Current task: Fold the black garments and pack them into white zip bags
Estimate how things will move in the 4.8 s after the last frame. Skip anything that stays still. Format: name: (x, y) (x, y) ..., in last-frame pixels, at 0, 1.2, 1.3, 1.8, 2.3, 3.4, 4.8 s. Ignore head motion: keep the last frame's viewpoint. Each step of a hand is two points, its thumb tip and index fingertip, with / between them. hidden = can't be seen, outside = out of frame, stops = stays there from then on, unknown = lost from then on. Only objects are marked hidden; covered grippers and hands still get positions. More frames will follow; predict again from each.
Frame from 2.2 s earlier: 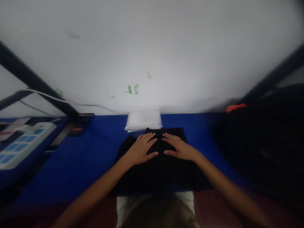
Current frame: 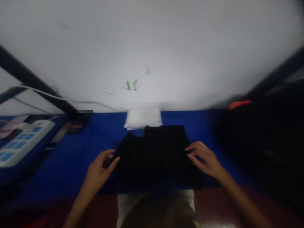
black garment: (154, 151) (179, 150) (180, 151) (174, 149) (176, 152) (168, 149) (168, 149)
white zip bag: (144, 117) (144, 117) (144, 117) (144, 117) (144, 116) (151, 140) (158, 144)
left hand: (117, 157)/(113, 151) (172, 149)/(166, 149) (177, 151)/(174, 147) (149, 123)/(149, 124) (139, 122)/(142, 122) (166, 154)/(158, 157) (168, 165)/(169, 164)
right hand: (190, 157)/(190, 158) (195, 154)/(201, 135) (189, 156)/(194, 128) (178, 154)/(173, 142) (181, 157)/(177, 145) (167, 152)/(163, 142) (162, 142)/(162, 134)

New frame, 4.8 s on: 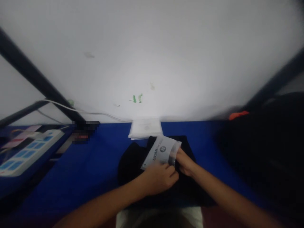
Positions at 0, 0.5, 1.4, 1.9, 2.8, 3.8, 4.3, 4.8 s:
black garment: (172, 160) (168, 161) (175, 149) (177, 148) (166, 144) hidden hidden hidden
black garment: hidden hidden hidden hidden hidden (159, 158) (159, 158) (161, 167)
white zip bag: (162, 154) (164, 159) (173, 144) (171, 144) (165, 140) (174, 126) stops
left hand: (173, 177)/(174, 176) (157, 147)/(155, 140) (168, 157)/(169, 166) (162, 155)/(161, 160) (154, 147)/(148, 154) (167, 183)/(165, 176) (131, 195)/(140, 189) (131, 174)/(135, 170)
right hand: (166, 152)/(166, 144) (172, 154)/(169, 148) (184, 137)/(174, 138) (176, 161)/(174, 154) (188, 147)/(189, 151) (171, 136)/(169, 125) (169, 162)/(164, 149) (195, 183)/(191, 176)

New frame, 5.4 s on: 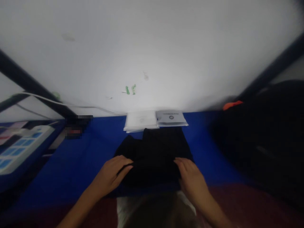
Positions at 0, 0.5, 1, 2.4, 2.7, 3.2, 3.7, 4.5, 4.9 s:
black garment: (154, 158) (159, 151) (163, 143) (147, 151) (159, 152) (176, 149) (175, 143) (171, 143) (157, 143)
white zip bag: (141, 120) (141, 120) (141, 120) (141, 120) (141, 120) (141, 120) (141, 120) (141, 121) (136, 144)
left hand: (130, 167)/(133, 164) (127, 153)/(127, 154) (144, 133)/(142, 128) (121, 150)/(116, 140) (157, 150)/(156, 138) (165, 150)/(159, 136) (170, 140)/(165, 124) (135, 131)/(139, 129) (144, 146)/(141, 147)
right hand: (185, 173)/(174, 162) (192, 154)/(192, 152) (179, 133)/(179, 127) (176, 150)/(171, 146) (158, 150)/(151, 141) (196, 153)/(188, 145) (177, 157)/(167, 145) (174, 146)/(171, 137) (160, 147)/(158, 135)

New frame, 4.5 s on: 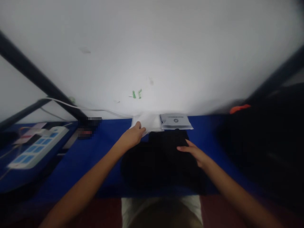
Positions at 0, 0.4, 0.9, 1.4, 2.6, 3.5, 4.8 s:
black garment: (175, 146) (161, 145) (161, 150) (164, 148) (159, 148) (151, 156) (164, 148)
white zip bag: (146, 124) (142, 146) (145, 149) (146, 142) (145, 152) (147, 154) (162, 146)
left hand: (140, 133)/(144, 132) (149, 148)/(146, 149) (162, 152)/(155, 155) (156, 169)/(150, 164) (156, 170)/(161, 168) (141, 156)/(136, 142) (156, 162)/(154, 169)
right hand: (178, 149)/(176, 140) (164, 150)/(162, 138) (161, 159)/(155, 151) (162, 141)/(162, 136) (157, 152)/(159, 131) (155, 148)/(154, 150) unknown

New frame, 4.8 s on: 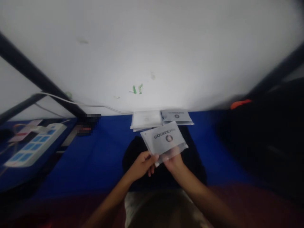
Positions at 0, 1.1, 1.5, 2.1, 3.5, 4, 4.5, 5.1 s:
black garment: (166, 143) (162, 149) (164, 151) hidden hidden hidden hidden hidden
black garment: hidden hidden hidden (161, 155) (160, 156) (164, 148) (168, 141) (171, 146)
white zip bag: (164, 141) (158, 144) (161, 145) (179, 111) (179, 115) stops
left hand: (160, 157)/(157, 164) (153, 154)/(146, 165) (156, 154)/(149, 166) (155, 173)/(154, 166) (138, 164)/(140, 161) (138, 147)/(137, 149) (154, 132)/(153, 129) (150, 157)/(153, 157)

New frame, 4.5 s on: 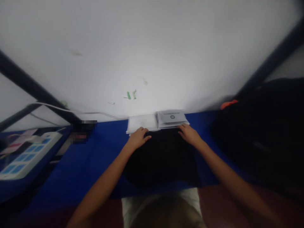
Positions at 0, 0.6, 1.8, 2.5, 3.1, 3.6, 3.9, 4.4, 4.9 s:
black garment: (164, 143) (165, 148) (173, 147) (173, 142) (175, 152) (175, 151) (169, 151) (165, 150) (163, 153)
white zip bag: (143, 123) (143, 123) (143, 123) (143, 123) (142, 123) (143, 126) (141, 141) (139, 150) (143, 150)
left hand: (149, 136)/(148, 133) (145, 160)/(148, 160) (161, 148)/(156, 143) (167, 137)/(166, 129) (135, 130)/(136, 131) (139, 137)/(139, 138) (149, 148)/(145, 149) (155, 151)/(146, 156) (160, 156)/(150, 160)
right hand: (180, 132)/(178, 129) (192, 157)/(186, 157) (190, 150)/(187, 144) (179, 153)/(169, 141) (181, 160)/(178, 150) (178, 156)/(175, 146) (172, 158)/(169, 146) (169, 155)/(167, 143) (165, 160)/(160, 150)

